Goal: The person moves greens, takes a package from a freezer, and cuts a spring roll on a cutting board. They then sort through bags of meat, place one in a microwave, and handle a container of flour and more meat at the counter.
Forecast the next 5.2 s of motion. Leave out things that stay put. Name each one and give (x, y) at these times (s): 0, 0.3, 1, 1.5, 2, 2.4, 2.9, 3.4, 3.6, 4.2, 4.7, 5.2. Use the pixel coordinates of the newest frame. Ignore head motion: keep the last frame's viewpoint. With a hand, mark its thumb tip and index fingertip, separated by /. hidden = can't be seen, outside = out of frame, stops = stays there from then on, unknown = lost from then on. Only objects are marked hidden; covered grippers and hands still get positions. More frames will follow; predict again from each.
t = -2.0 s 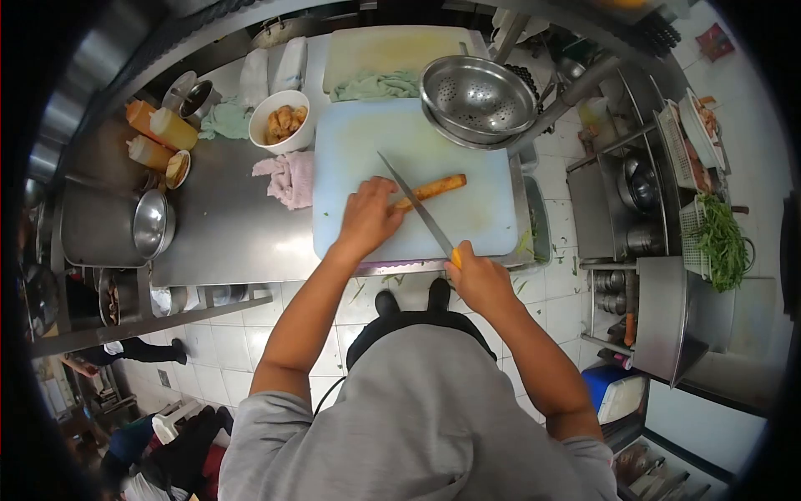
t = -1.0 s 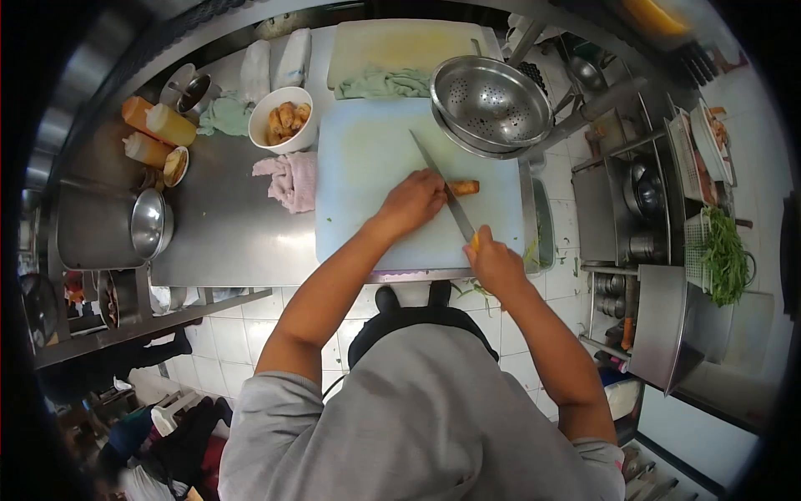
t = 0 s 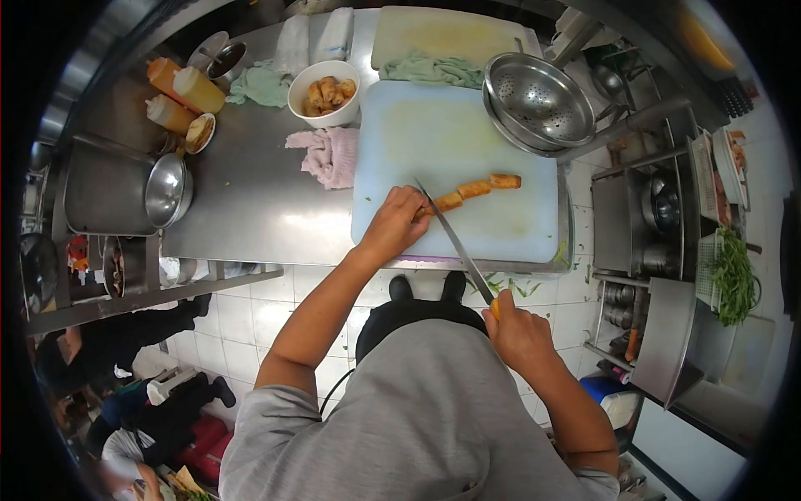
knife with orange handle: (466, 258) (448, 232) (512, 310) (518, 307) (545, 300) (532, 254) (436, 173) (463, 149) (260, 311) stops
fried spring roll: (466, 192) (459, 197) (474, 192) (485, 188) (478, 166) (507, 161) hidden hidden hidden hidden hidden hidden
white paper bowl of spring roll pieces: (325, 95) (325, 95) (325, 95) (325, 95) (325, 95) (325, 95) (325, 95) (320, 94) (282, 126) (220, 378) (163, 373) (135, 390)
left hand: (425, 216)/(425, 203) (417, 224)/(414, 197) (339, 94)/(332, 77) (447, 199)/(451, 174) (479, 176)/(482, 142) (519, 181)/(511, 148) (349, 78)/(335, 69) (290, 109)/(301, 122) (251, 156)/(264, 162) (215, 399)/(222, 399) (198, 424)/(206, 426) (220, 422)/(224, 421)
right hand: (487, 311)/(505, 303) (467, 282)/(484, 274) (517, 348)/(523, 353) (529, 337)/(531, 341) (553, 329)/(550, 334) (537, 277)/(533, 281) (448, 194)/(453, 198) (489, 198)/(490, 174) (393, 168)/(392, 148) (218, 352)/(220, 348) (158, 357)/(159, 354) (133, 378)/(133, 375)

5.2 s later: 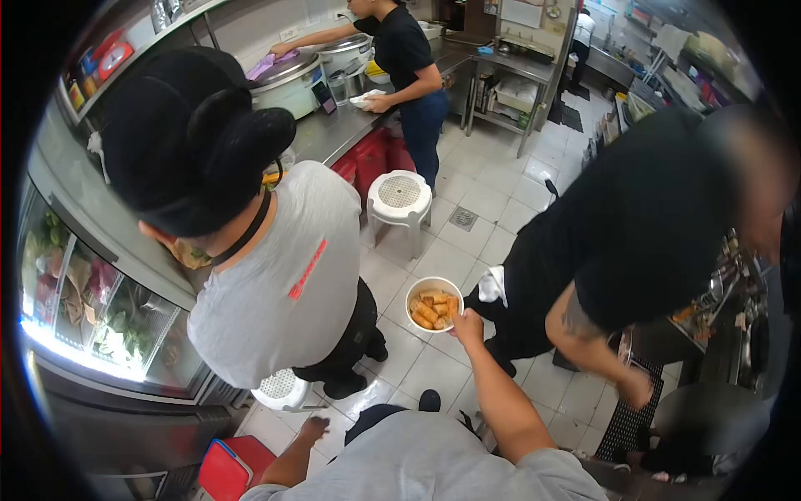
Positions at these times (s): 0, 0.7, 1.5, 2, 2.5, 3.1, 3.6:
white paper bowl of spring roll pieces: (434, 306) (478, 165) (467, 68) (434, 61) hidden hidden hidden
left hand: (329, 420)/(329, 423) (331, 381)/(329, 386) (360, 187)/(359, 196) (421, 200)/(424, 210) (451, 245)/(451, 248) (461, 336)/(468, 342) (484, 397)/(491, 391)
right hand: (454, 312)/(458, 319) (488, 171)/(488, 179) (475, 72)/(474, 76) (443, 65)/(442, 67) (391, 125)/(391, 127) (403, 218)/(403, 221) (353, 384)/(355, 379)

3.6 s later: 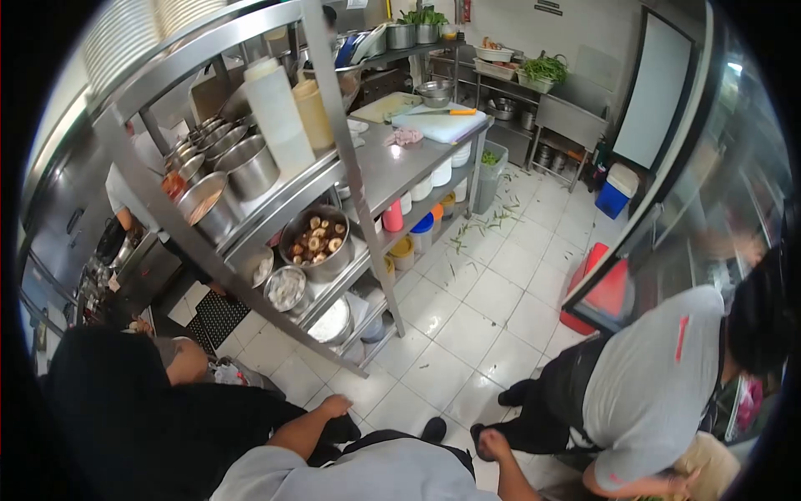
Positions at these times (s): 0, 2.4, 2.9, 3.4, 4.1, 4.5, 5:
pink cloth: (404, 138) hidden (409, 141) (406, 142) (399, 150) stops

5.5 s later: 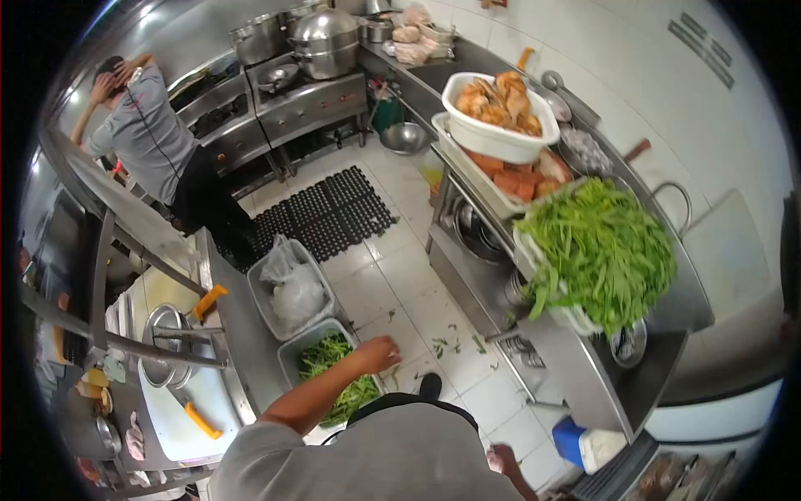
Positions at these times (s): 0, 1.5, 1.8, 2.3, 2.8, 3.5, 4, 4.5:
left hand: (399, 357)/(396, 350) (310, 129)/(306, 136) (317, 110)/(315, 115) (319, 88)/(318, 91) (329, 81)/(329, 84) (324, 88)/(323, 91) (327, 91)/(326, 95) (330, 92)/(329, 95)
right hand: (489, 444)/(486, 444) (354, 84)/(354, 88) (369, 24)/(369, 25) (377, 32)/(376, 28) (383, 29)/(379, 30) (388, 33)/(381, 30) (387, 13)/(387, 12) (402, 10)/(405, 13)

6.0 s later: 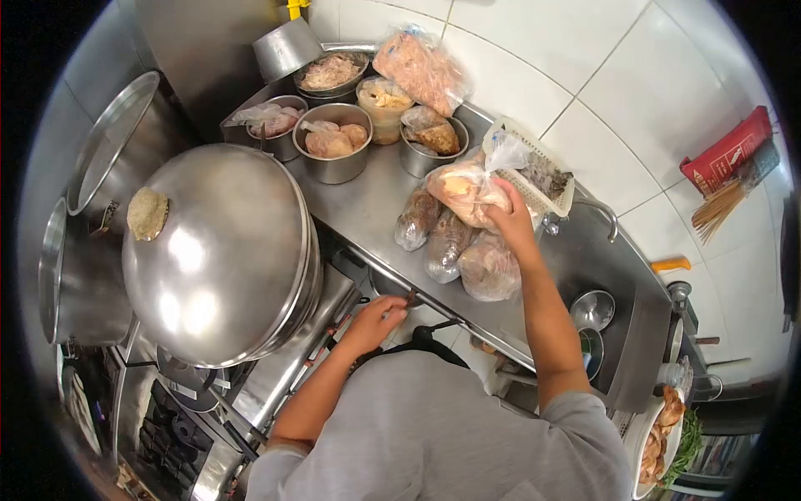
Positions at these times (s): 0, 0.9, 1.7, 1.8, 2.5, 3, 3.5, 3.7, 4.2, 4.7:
large clear bag of meat portions: (471, 190) (453, 208) (467, 224) (468, 223) (474, 213) (470, 212) (472, 214) (468, 210) (452, 203) (452, 200)
left hand: (403, 311)/(403, 300) (467, 203)/(446, 174) (449, 223)/(445, 195) (466, 237)/(460, 201) (485, 210)/(478, 190) (479, 208)/(477, 188) (474, 204)/(480, 186) (468, 190)/(470, 174) (452, 185)/(445, 179) (451, 177)/(449, 170)
right hand: (487, 207)/(494, 179) (481, 219)/(485, 186) (485, 270)/(482, 236) (507, 250)/(509, 228) (486, 211)/(488, 202) (486, 212)/(489, 208) (487, 201)/(491, 199) (476, 214)/(480, 204) (467, 215)/(468, 200) (461, 211)/(466, 202)

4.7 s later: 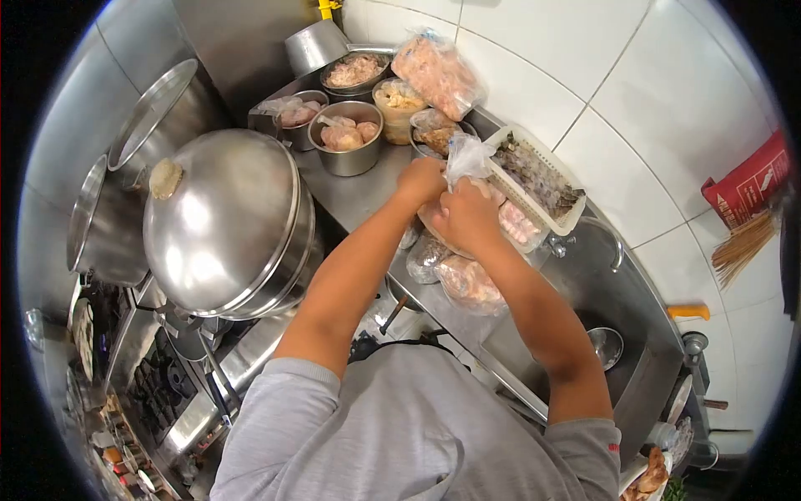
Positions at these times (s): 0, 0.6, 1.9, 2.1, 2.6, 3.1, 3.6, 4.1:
large clear bag of meat portions: (456, 205) (465, 209) (479, 217) (467, 207) (461, 205) (453, 192) (459, 213) (464, 212)
small plastic packet of meat: hidden hidden (440, 186) (402, 207) (393, 230) (376, 244) (368, 203) (382, 193)
left hand: (442, 179)/(442, 172) (444, 179)/(439, 163) (453, 189)/(449, 165) (401, 194)/(409, 189) (383, 211)/(401, 212) (375, 233)/(378, 221) (366, 187)/(368, 183) (469, 235)/(454, 186)
right hand: (439, 212)/(448, 204) (488, 271)/(494, 266) (504, 183)/(500, 178) (468, 225)/(487, 214) (464, 238)/(484, 208) (440, 218)/(456, 191) (486, 207)/(493, 188) (466, 193)/(480, 182)

